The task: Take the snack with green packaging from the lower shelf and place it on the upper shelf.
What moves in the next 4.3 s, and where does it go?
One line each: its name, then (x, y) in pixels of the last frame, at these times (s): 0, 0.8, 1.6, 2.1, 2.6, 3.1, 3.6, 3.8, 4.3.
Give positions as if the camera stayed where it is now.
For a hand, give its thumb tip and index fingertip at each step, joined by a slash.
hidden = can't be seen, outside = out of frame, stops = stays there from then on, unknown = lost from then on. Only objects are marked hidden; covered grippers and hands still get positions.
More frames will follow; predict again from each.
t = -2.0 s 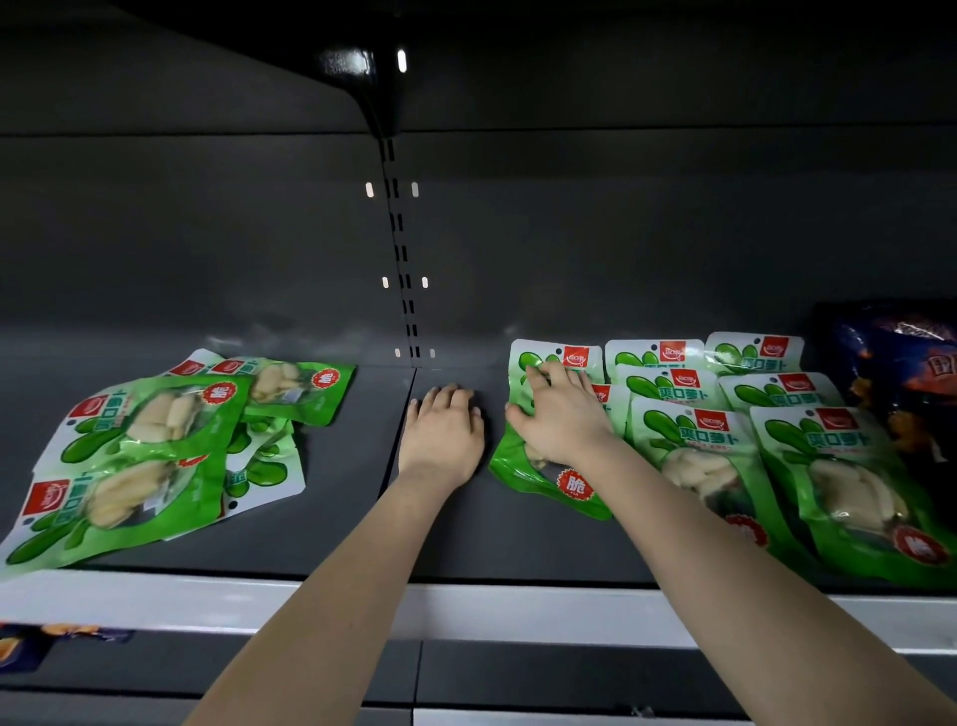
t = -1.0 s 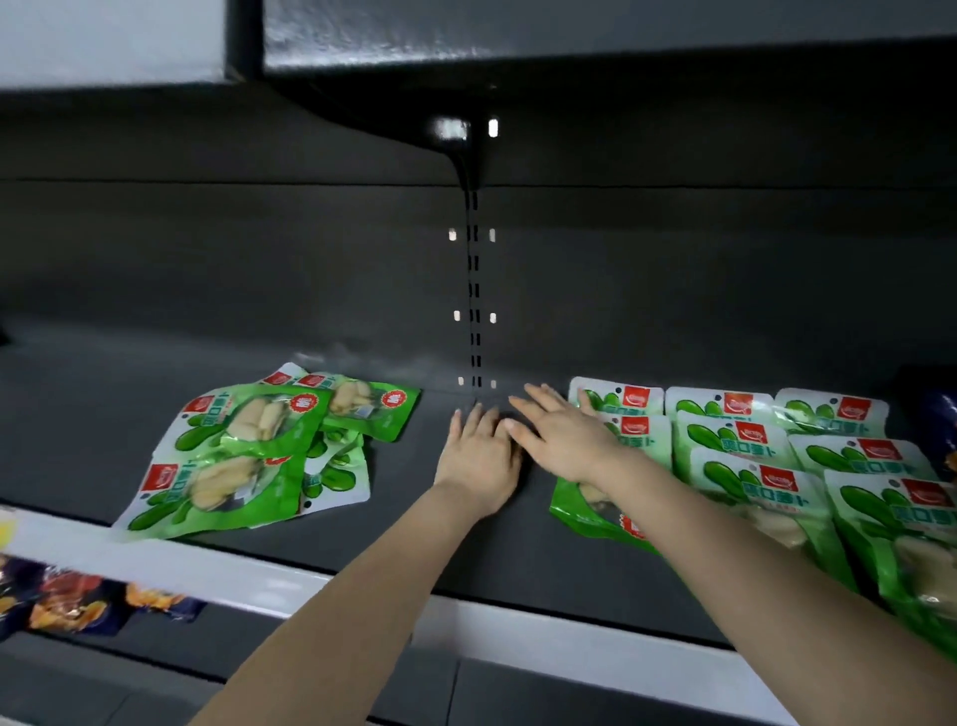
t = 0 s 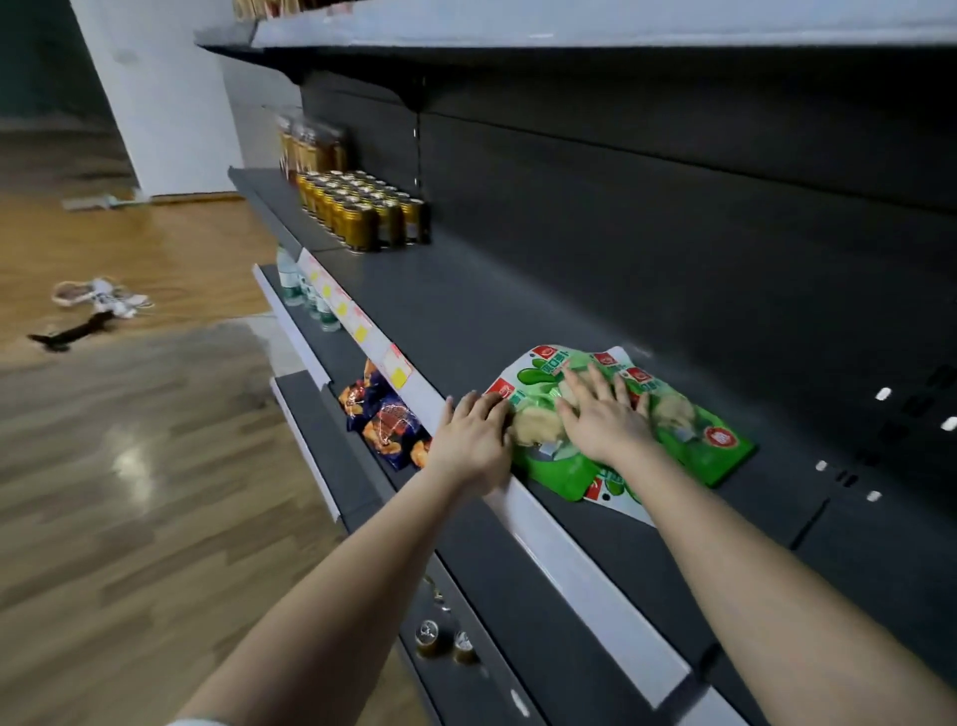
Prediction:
green radish snack pouch: (576, 389) (615, 432) (716, 521) (803, 565) (930, 671) outside outside outside outside
left hand: (511, 419)/(509, 393) (511, 422)/(507, 399) (684, 480)/(658, 436) (757, 487)/(768, 461) (885, 561)/(920, 542) outside outside outside outside
right hand: (559, 395)/(565, 363) (590, 428)/(606, 395) (703, 521)/(720, 488) (825, 552)/(927, 510) outside outside outside outside outside

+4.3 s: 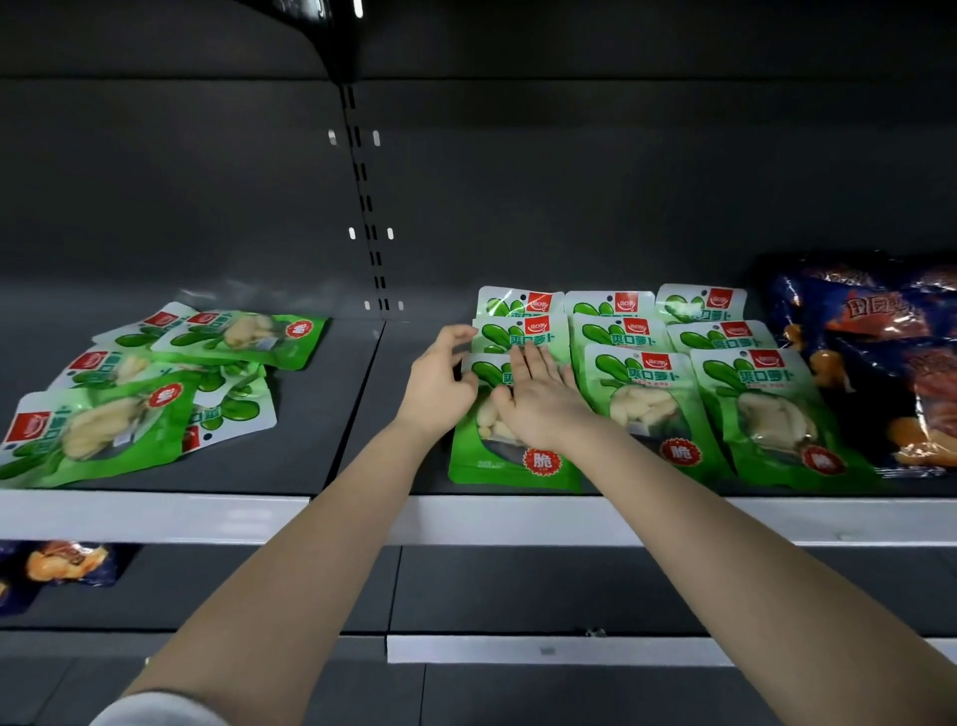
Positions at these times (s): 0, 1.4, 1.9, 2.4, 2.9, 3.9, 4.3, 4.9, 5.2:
green radish snack pouch: (513, 421) (494, 402) stops
green radish snack pouch: (96, 430) (94, 432) (114, 429) (151, 407) (338, 366) (411, 336) (417, 335) (426, 332) (429, 333)
left hand: (465, 374)/(475, 335) (79, 449)/(73, 408) (83, 428)/(60, 392) (104, 398)/(30, 366) (302, 358)/(271, 332) (326, 363)/(340, 326) (333, 366)/(349, 338) (337, 368)/(358, 344) (255, 362)/(275, 331)
right hand: (501, 381)/(515, 342) (126, 404)/(124, 353) (127, 427)/(128, 370) (204, 386)/(163, 356) (384, 367)/(384, 362) (379, 369)/(407, 332) (368, 358)/(410, 326) (396, 351)/(420, 313) (344, 340)/(342, 288)

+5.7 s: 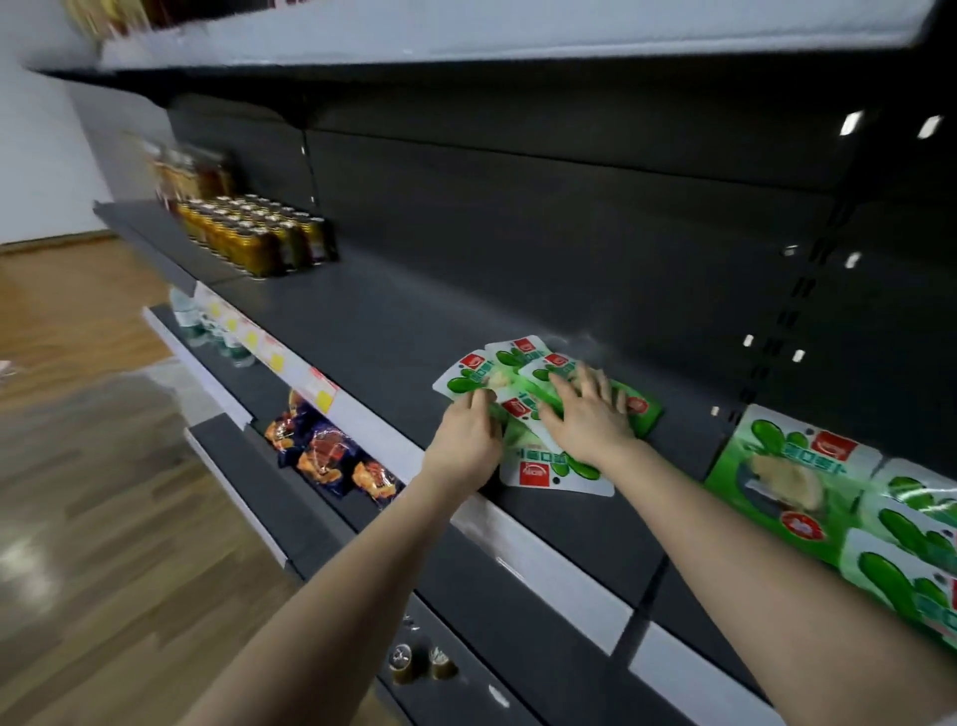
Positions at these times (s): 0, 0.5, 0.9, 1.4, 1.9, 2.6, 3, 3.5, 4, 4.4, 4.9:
green radish snack pouch: (591, 391) (585, 393) (583, 416) (591, 428) (594, 421) (611, 444) (641, 471) (755, 499) (779, 510) (779, 502) (774, 477)
green radish snack pouch: (519, 353) (519, 353) (519, 353) (519, 353) (519, 353) (529, 388) stops
left hand: (490, 417)/(488, 392) (494, 415)/(497, 394) (507, 417)/(501, 407) (523, 401)/(508, 400) (538, 413)/(527, 386) (534, 413)/(532, 388) (560, 397)/(542, 379) (691, 433)/(702, 430) (723, 469)/(740, 446) (712, 463)/(743, 446) (588, 399)/(610, 374)
right hand: (539, 398)/(553, 366) (536, 399)/(545, 376) (547, 426)/(550, 403) (506, 476)/(522, 440) (602, 427)/(615, 387) (586, 439)/(600, 425) (644, 486)/(619, 445) (785, 551)/(757, 464) (738, 513)/(791, 481) (735, 499)/(772, 470) (643, 428)/(657, 389)

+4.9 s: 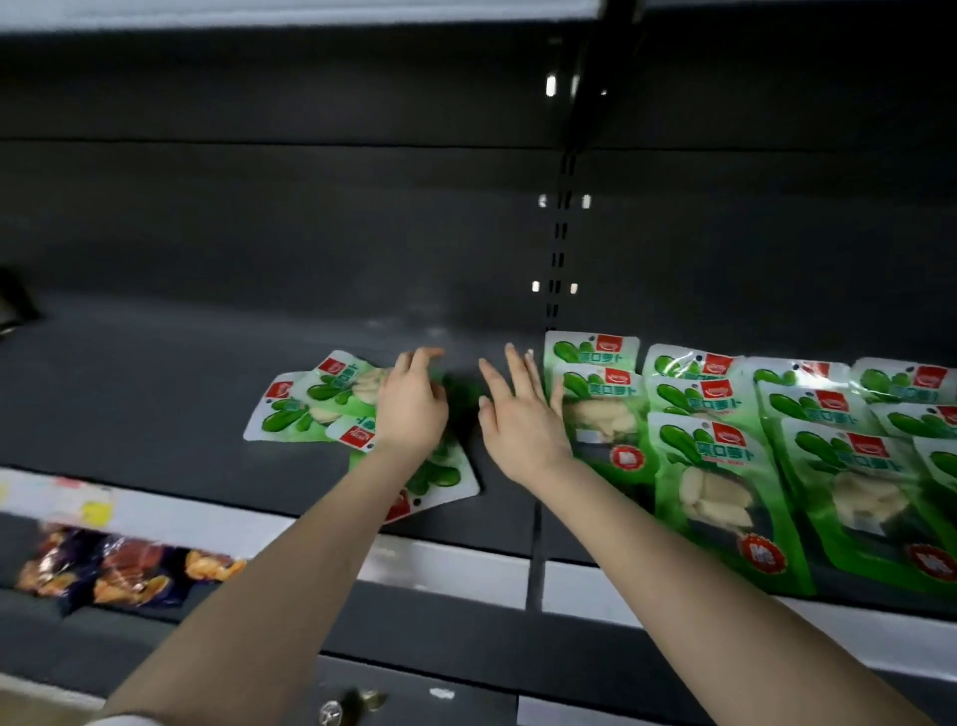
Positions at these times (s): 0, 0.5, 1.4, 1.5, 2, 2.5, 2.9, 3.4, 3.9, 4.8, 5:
green radish snack pouch: (359, 388) (377, 386) (340, 400) (343, 399) (523, 412) (610, 456) (599, 453) (600, 463) (597, 462) (595, 473) (596, 474)
left hand: (426, 384)/(437, 353) (334, 418)/(309, 394) (310, 418)/(297, 404) (314, 414)/(304, 394) (495, 402)/(493, 376) (569, 439)/(578, 410) (550, 427)/(552, 399) (547, 419)/(555, 391) stops
right hand: (483, 393)/(482, 353) (355, 423)/(360, 379) (336, 447)/(333, 442) (369, 433)/(357, 386) (495, 428)/(518, 350) (575, 454)/(611, 404) (563, 454)/(591, 402) (568, 444)/(590, 430) (564, 436)/(597, 394) (569, 440)/(597, 402) (571, 433)/(589, 405)

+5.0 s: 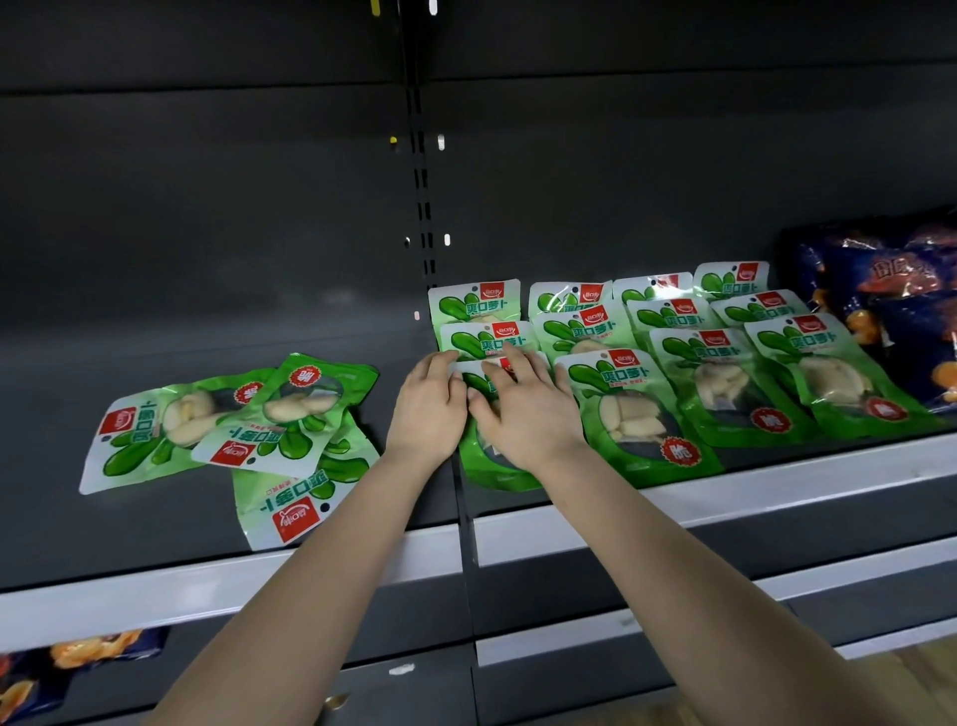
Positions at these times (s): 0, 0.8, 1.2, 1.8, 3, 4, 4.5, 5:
green radish snack pouch: (290, 416) (290, 416) (282, 403) (295, 418) (330, 449) (385, 398) (390, 392) (393, 378)
left hand: (450, 374)/(454, 353) (361, 356)/(361, 319) (184, 456)/(178, 430) (200, 457)/(184, 429) (212, 432)/(210, 439) (256, 449)/(245, 443) (268, 457)/(275, 422) (266, 455)/(274, 422)
right hand: (472, 388)/(484, 356) (395, 365)/(391, 327) (218, 448)/(224, 393) (241, 462)/(230, 414) (254, 425)/(260, 380) (338, 401)/(331, 370) (324, 399)/(345, 353) (338, 376)/(356, 333)

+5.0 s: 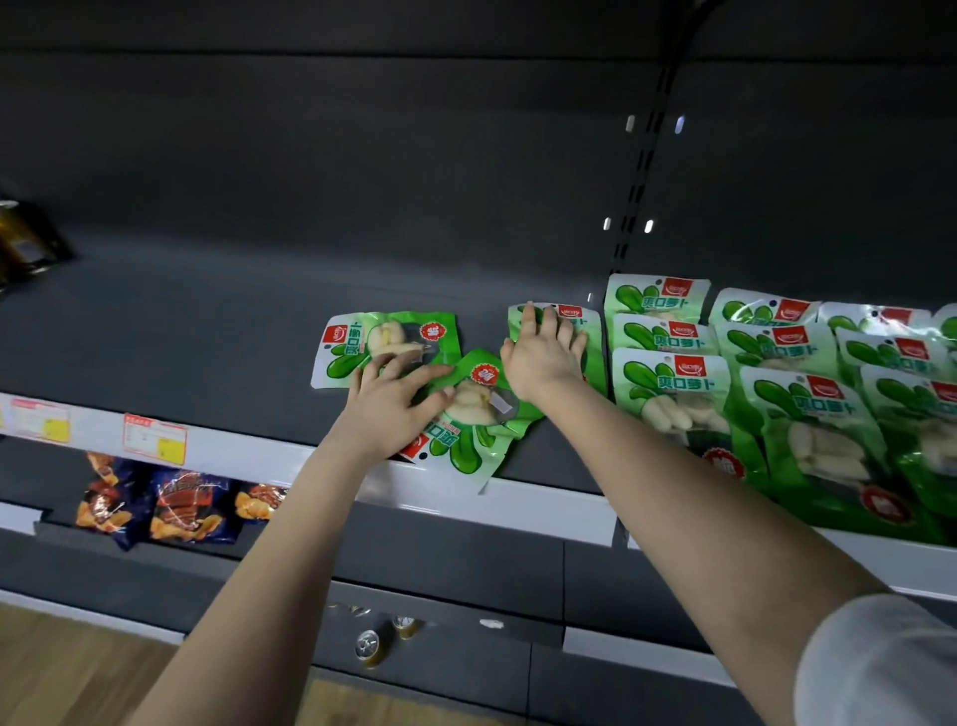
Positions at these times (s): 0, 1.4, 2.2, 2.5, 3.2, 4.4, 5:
green radish snack pouch: (556, 352) (550, 337) (559, 322) stops
green radish snack pouch: (470, 416) (465, 388) (455, 370) (460, 374) (453, 414) (467, 448) (435, 377)
left hand: (450, 389)/(453, 364) (446, 386)/(453, 366) (443, 385)/(448, 364) (444, 383)/(447, 365) (444, 387)/(437, 359) (410, 374)/(411, 384) (431, 361)/(386, 320)
right hand: (509, 338)/(532, 303) (526, 328)/(542, 285) (522, 316)/(565, 290) (524, 319)/(540, 316) (510, 293)/(502, 276) (436, 381)/(445, 386) (492, 317)/(485, 326)

